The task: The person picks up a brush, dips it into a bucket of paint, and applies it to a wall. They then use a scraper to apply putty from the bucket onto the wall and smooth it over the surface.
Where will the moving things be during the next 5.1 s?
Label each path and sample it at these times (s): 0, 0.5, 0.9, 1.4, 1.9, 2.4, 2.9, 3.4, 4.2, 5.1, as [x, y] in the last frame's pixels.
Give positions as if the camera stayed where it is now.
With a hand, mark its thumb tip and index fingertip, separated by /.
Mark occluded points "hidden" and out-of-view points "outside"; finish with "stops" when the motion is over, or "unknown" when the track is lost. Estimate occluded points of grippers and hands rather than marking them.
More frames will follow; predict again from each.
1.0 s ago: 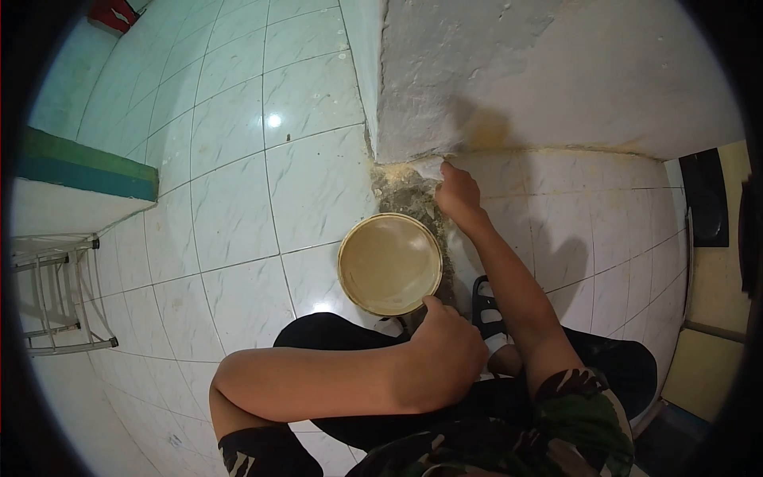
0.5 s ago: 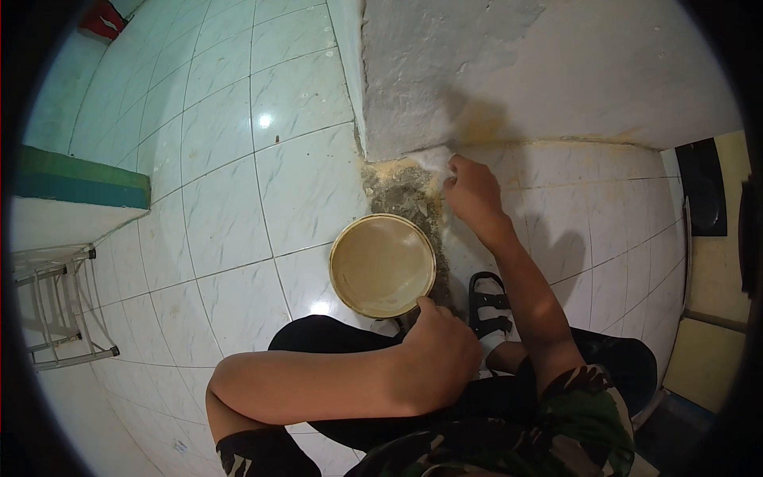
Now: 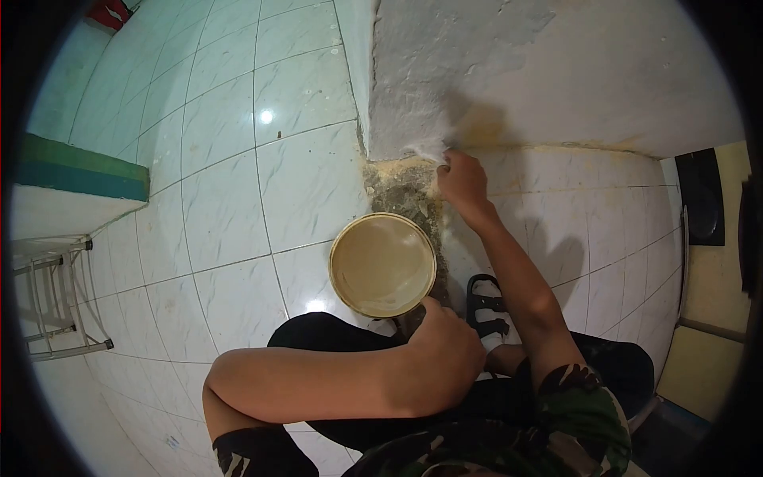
paint-covered white brush: [432, 151] [394, 263] [373, 240] [401, 260] [429, 251] [441, 213] [436, 174] [436, 158] [430, 173] [445, 177]
left hand: [448, 370]/[446, 350] [452, 394]/[450, 369] [451, 399]/[450, 373] [445, 399]/[442, 376] [453, 384]/[445, 365] [454, 383]/[448, 365] stops
right hand: [445, 167]/[446, 161] [436, 267]/[423, 255] [381, 271]/[382, 271] [432, 263]/[427, 249] [467, 253]/[459, 254] [483, 225]/[466, 231] [452, 190]/[445, 196] [451, 172]/[444, 178] [441, 184]/[437, 194] [464, 195]/[456, 205]

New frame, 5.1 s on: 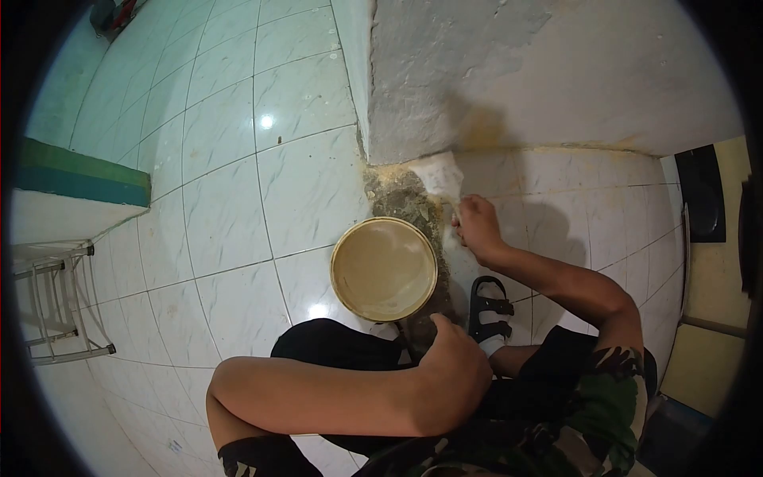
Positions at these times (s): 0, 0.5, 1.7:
paint-covered white brush: [445, 180] [422, 160] [410, 137]
right hand: [464, 198]/[457, 208] [430, 171]/[424, 178] [439, 160]/[435, 162]

